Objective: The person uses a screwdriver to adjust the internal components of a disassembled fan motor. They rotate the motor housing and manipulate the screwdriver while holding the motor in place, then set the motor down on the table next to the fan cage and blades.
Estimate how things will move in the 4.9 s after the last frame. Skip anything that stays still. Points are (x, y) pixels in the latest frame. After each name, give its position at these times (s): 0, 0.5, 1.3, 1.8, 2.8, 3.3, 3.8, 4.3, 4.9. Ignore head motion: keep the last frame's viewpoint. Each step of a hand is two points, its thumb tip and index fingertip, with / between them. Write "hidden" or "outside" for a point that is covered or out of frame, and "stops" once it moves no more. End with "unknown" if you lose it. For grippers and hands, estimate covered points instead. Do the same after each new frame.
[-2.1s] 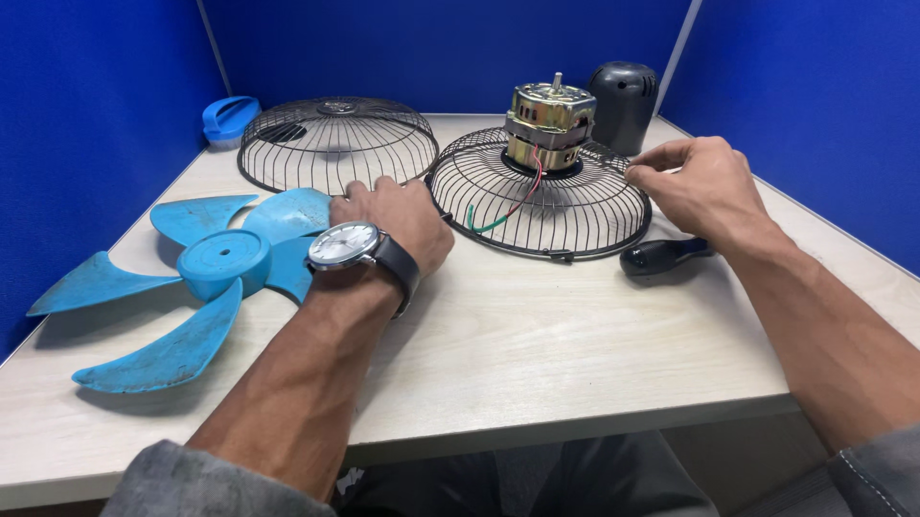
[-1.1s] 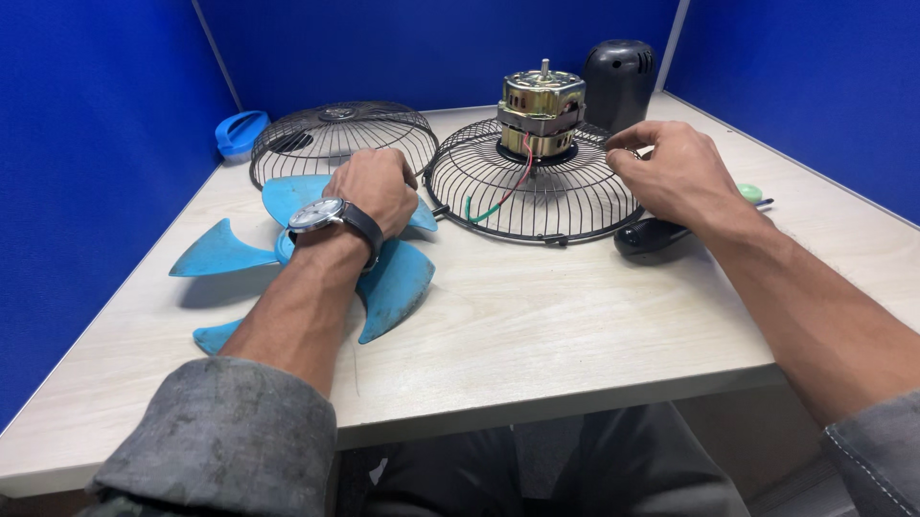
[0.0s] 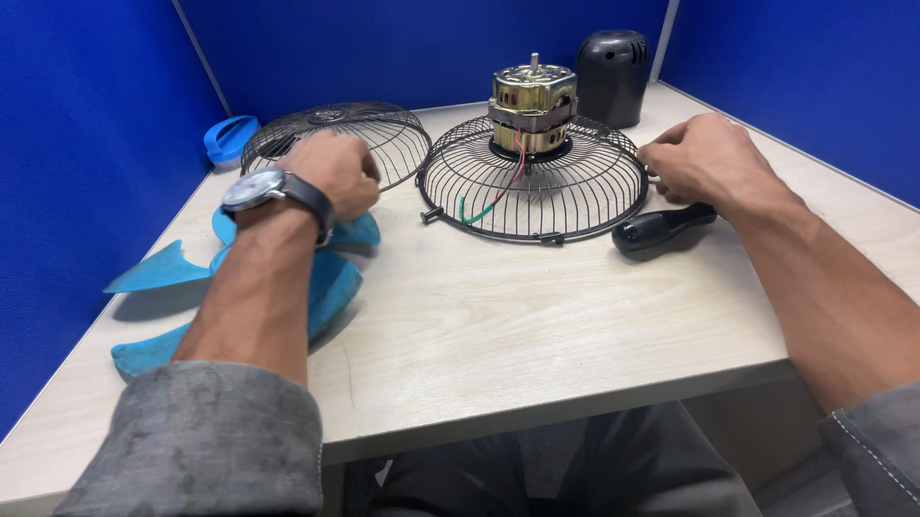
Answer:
fan motor with attached black wire cage: (530, 144) (530, 144) (535, 130) (536, 122) (544, 54) (493, 29) (513, 39) (536, 22) (538, 22)
left hand: (355, 185)/(372, 182) (489, 120)/(449, 121) (566, 100)/(548, 41) (566, 129)/(549, 42) (545, 36)/outside outside outside outside outside
right hand: (650, 158)/(655, 158) (665, 131)/(676, 149) (657, 105)/(678, 124) (683, 109)/(676, 128) (666, 96)/(618, 130) (655, 98)/(619, 123) (582, 25)/(543, 81) (575, 21)/(543, 65) (564, 28)/(544, 63)

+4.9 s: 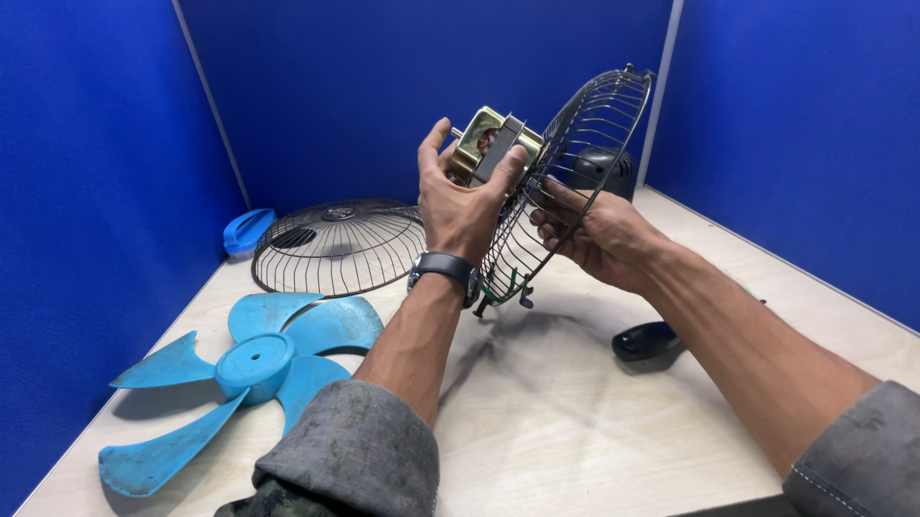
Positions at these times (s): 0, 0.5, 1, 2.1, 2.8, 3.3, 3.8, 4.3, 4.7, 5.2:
fan motor with attached black wire cage: (530, 169) (502, 168) (492, 170) (484, 178) (482, 182) (488, 183) (463, 195) (491, 221) (500, 221) (511, 233)
left hand: (517, 154)/(438, 122) (491, 146)/(428, 139) (483, 151)/(444, 148) (456, 163)/(435, 161) (461, 164)/(434, 165) (463, 168)/(432, 164) (424, 200)/(443, 213) (455, 222)/(475, 226) (485, 215)/(486, 220) (464, 229)/(492, 234)
right hand: (553, 177)/(537, 201) (559, 179)/(541, 201) (553, 185)/(537, 210) (539, 194)/(528, 198) (559, 184)/(550, 186) (541, 193)/(537, 187) (581, 179)/(578, 172) (587, 230)/(591, 233) (603, 241)/(608, 226) (608, 241)/(609, 221)

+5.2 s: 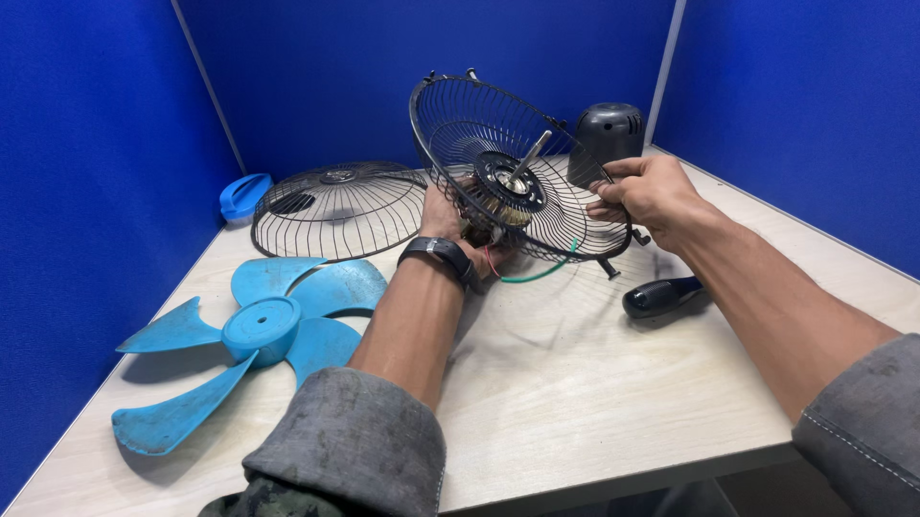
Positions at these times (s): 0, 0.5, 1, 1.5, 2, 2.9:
fan motor with attached black wire cage: (503, 187) (502, 191) (488, 184) (500, 183) (507, 200) (500, 211)
left hand: (454, 183)/(483, 187) (461, 157)/(494, 177) (449, 168)/(475, 174) (448, 166)/(476, 170) (446, 167)/(489, 187) (461, 223)/(460, 220)
right hand: (605, 191)/(607, 171) (593, 171)/(587, 149) (587, 181)/(597, 166) (600, 182)/(600, 164) (605, 169)/(599, 150) (590, 141)/(588, 152)

